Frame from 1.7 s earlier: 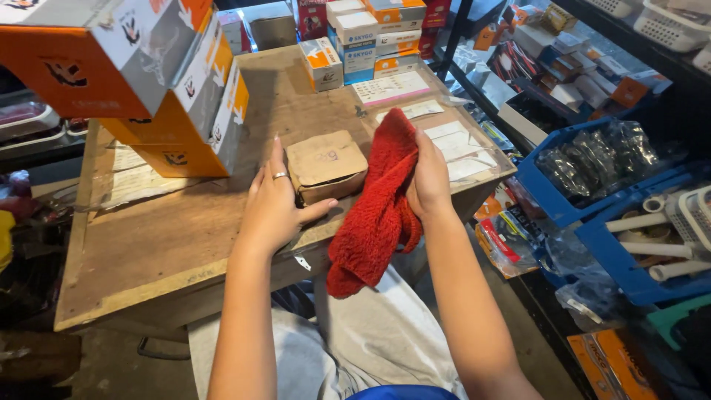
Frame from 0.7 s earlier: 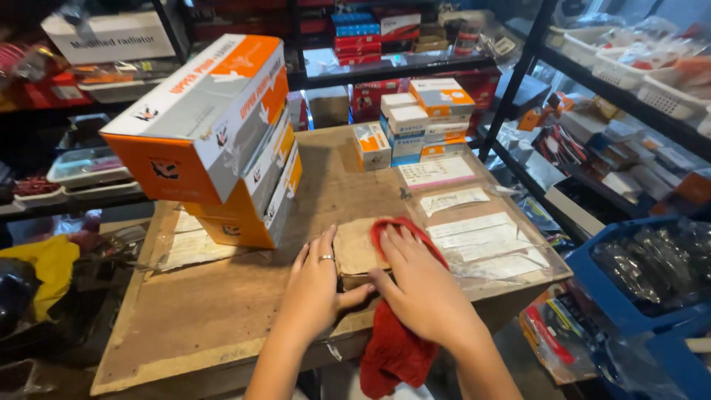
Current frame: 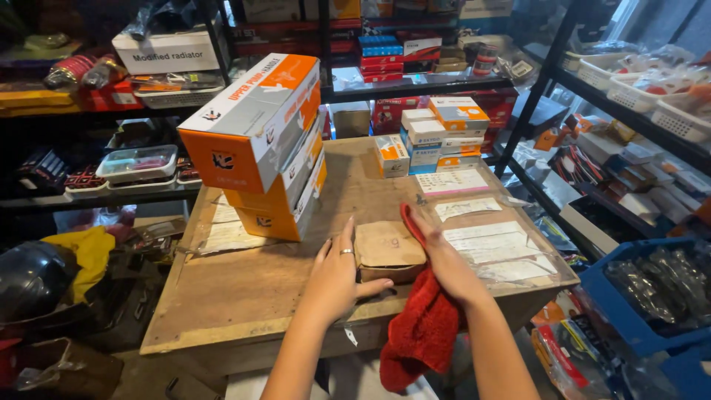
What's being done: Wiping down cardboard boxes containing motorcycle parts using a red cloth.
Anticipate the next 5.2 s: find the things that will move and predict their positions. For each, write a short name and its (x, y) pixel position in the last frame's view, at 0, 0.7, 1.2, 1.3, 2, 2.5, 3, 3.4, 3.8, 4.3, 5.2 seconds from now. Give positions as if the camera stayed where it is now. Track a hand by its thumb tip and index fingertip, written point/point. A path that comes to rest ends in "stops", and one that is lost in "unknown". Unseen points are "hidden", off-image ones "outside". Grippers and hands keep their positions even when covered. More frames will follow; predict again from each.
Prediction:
red cloth: (424, 311) (459, 292) (422, 314) (418, 312) (396, 324) (393, 312) (389, 312) (463, 303) (548, 304) (483, 285) (441, 321)
left hand: (391, 286)/(349, 218) (392, 287)/(339, 212) (389, 288)/(330, 212) (388, 291)/(333, 214) (351, 271)/(337, 212) (360, 272)/(339, 215) (377, 289)/(337, 213) (387, 292)/(336, 212) (387, 291)/(337, 212) (387, 290)/(342, 213) (388, 291)/(344, 213)
right hand: (432, 229)/(412, 211) (499, 233)/(485, 231) (395, 283)/(386, 252) (389, 288)/(381, 252) (357, 265)/(357, 235) (359, 289)/(368, 243) (389, 259)/(402, 232) (526, 252)/(502, 233) (644, 283)/(621, 251) (394, 251)/(398, 225) (364, 231)/(365, 230)

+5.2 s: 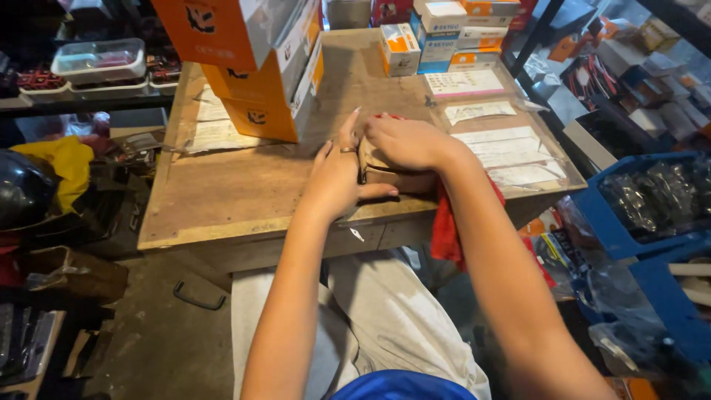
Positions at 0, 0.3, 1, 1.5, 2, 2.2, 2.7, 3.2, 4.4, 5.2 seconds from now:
red cloth: (450, 228) (471, 192) (437, 218) (433, 226) (428, 227) (432, 228) (485, 195) (469, 206) (472, 206) (478, 208)
small brown cardboard box: (396, 169) (396, 169) (396, 169) (396, 153) (390, 147) (392, 150) stops
left hand: (397, 198)/(352, 110) (367, 158)/(344, 107) (395, 210)/(347, 108) (398, 209)/(355, 110) (399, 193)/(351, 111) (395, 190)/(347, 109) (392, 160)/(373, 105) (399, 160)/(402, 140) (413, 189)/(422, 149) (412, 171)/(419, 144)
right hand: (373, 132)/(373, 133) (369, 190)/(367, 150) (439, 163)/(436, 141) (411, 181)/(437, 132) (403, 173)/(427, 131) (419, 170)/(426, 134) (554, 138)/(529, 121) (509, 147)/(479, 141) (496, 150)/(467, 145) (496, 149)/(468, 147)

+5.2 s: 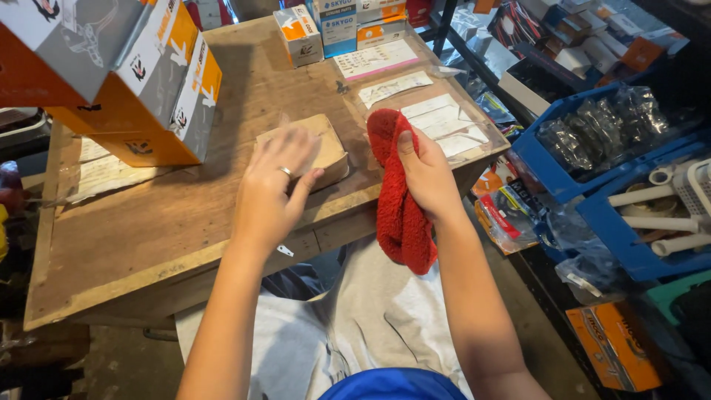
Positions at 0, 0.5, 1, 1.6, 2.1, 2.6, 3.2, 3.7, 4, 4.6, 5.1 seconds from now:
red cloth: (400, 194) (394, 194) (371, 186) (369, 209) (378, 189) (367, 178) (374, 185) (392, 183) (392, 183) (385, 188) (347, 219)
small brown cardboard box: (311, 153) (311, 153) (311, 153) (311, 153) (311, 153) (296, 150) (289, 154) (300, 152) (299, 154) (294, 155) (281, 158)
left hand: (320, 171)/(320, 141) (312, 167)/(309, 141) (244, 144)/(231, 110) (285, 150)/(261, 117) (275, 159)/(250, 117) (293, 165)/(285, 129) (268, 155)/(278, 127) (299, 169)/(304, 136) (295, 172)/(298, 122) (305, 200)/(300, 151) (271, 178)/(278, 148)
right hand: (401, 131)/(379, 132) (397, 126)/(375, 126) (268, 157)/(273, 124) (340, 232)/(346, 207) (418, 132)/(418, 112) (333, 126)/(323, 108) (313, 151)/(312, 122) (341, 154)/(338, 131) (344, 155)/(327, 134) (353, 158)/(328, 146) (307, 200)/(290, 171)

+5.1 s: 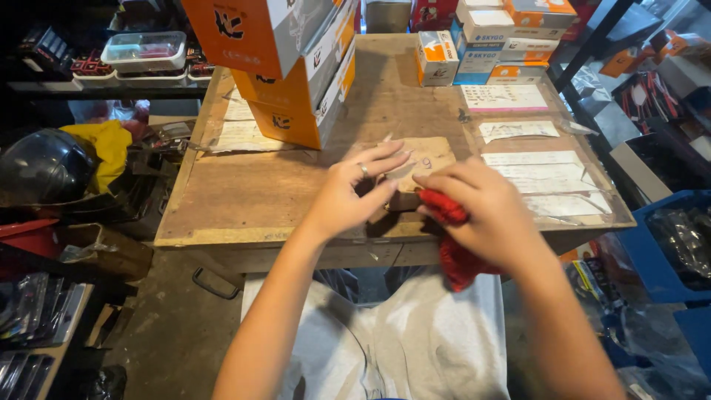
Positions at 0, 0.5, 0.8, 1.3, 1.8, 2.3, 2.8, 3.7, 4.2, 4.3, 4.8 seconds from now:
red cloth: (461, 247) (458, 233) (457, 240) (459, 236) (458, 231) (476, 210) (445, 226) (442, 226) (523, 245) (571, 248) (550, 186)
small brown cardboard box: (418, 169) (419, 156) (413, 165) (412, 161) (410, 159) (428, 162) (400, 170) (397, 165) (421, 168) (426, 176) (420, 163)
left hand: (395, 183)/(410, 157) (400, 172)/(422, 131) (407, 165)/(401, 118) (417, 200)/(405, 130) (426, 202)/(418, 140) (421, 208)/(405, 107) (415, 205)/(385, 128) (419, 197)/(367, 96) (422, 211)/(404, 124) (439, 209)/(412, 109) (443, 208)/(406, 115)
right hand: (424, 215)/(420, 183) (416, 196)/(404, 162) (417, 189)/(411, 154) (427, 185)/(425, 149) (418, 190)/(422, 158) (515, 138)/(501, 128) (400, 177)/(411, 127) (381, 184)/(398, 132) (579, 209)/(552, 197) (640, 200)/(606, 189) (618, 172)/(594, 159)

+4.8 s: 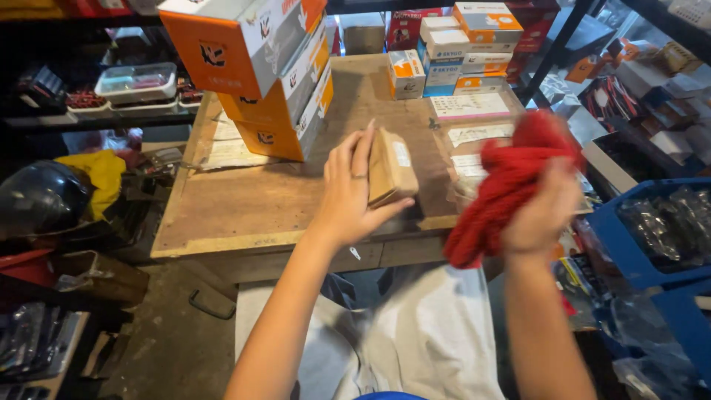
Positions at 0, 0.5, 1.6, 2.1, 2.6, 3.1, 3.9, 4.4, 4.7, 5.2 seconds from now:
red cloth: (509, 183) (408, 237) (412, 303) (420, 299) (402, 277) (484, 309) (416, 267) (402, 315) (421, 281) (483, 230)
small brown cardboard box: (390, 168) (376, 184) (457, 197) (405, 160) (429, 189) (432, 249) hidden hidden (386, 275) (403, 239)
left hand: (414, 207)/(374, 126) (393, 214)/(358, 142) (478, 246)/(398, 169) (436, 192)/(368, 137) (464, 250)/(382, 153) (438, 295)/(408, 197) unknown
right hand: (562, 167)/(544, 157) (378, 145)/(376, 112) (431, 210)/(401, 202) (445, 235)/(410, 244) (436, 220)/(393, 211) (482, 224)/(442, 197) (456, 198)/(428, 204) (351, 237)/(328, 225) (399, 236)/(368, 209) (565, 198)/(510, 173)

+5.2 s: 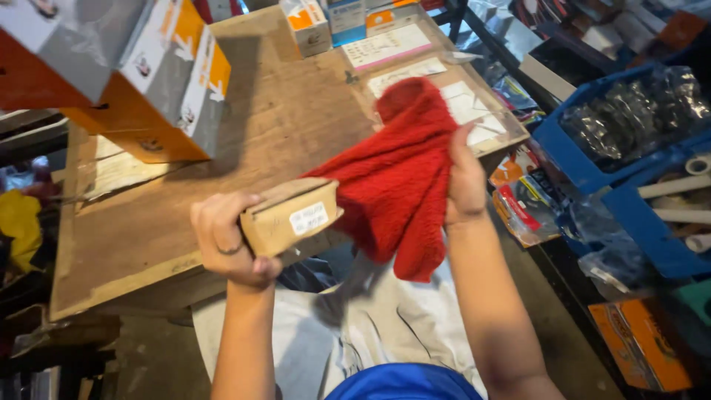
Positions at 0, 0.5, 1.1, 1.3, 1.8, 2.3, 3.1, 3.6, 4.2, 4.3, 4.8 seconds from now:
red cloth: (398, 178) (478, 166) (384, 235) (367, 225) (405, 233) (391, 227) (420, 203) (370, 210) (345, 197) (344, 199) (320, 195)
small brown cardboard box: (291, 217) (287, 161) (292, 177) (292, 177) (292, 177) (292, 177) (292, 177) (308, 174) (279, 159) (278, 157) (256, 146)
left hand: (258, 252)/(245, 200) (342, 198)/(319, 165) (381, 229)/(381, 208) (339, 222)/(324, 198) (411, 269)/(420, 240) (412, 272)/(414, 213) (346, 224)/(303, 120) (329, 190)/(313, 132) (306, 175)/(276, 120) (298, 166)/(279, 119) (278, 156)/(241, 113)
right hand: (469, 122)/(411, 107) (575, 142)/(534, 91) (407, 246)/(391, 171) (390, 241)/(390, 199) (429, 221)/(456, 191) (430, 224)/(435, 222) (487, 183)/(466, 146) (352, 222)/(349, 178) (319, 220)/(312, 143) (316, 236)/(316, 153) (314, 231)/(305, 137)

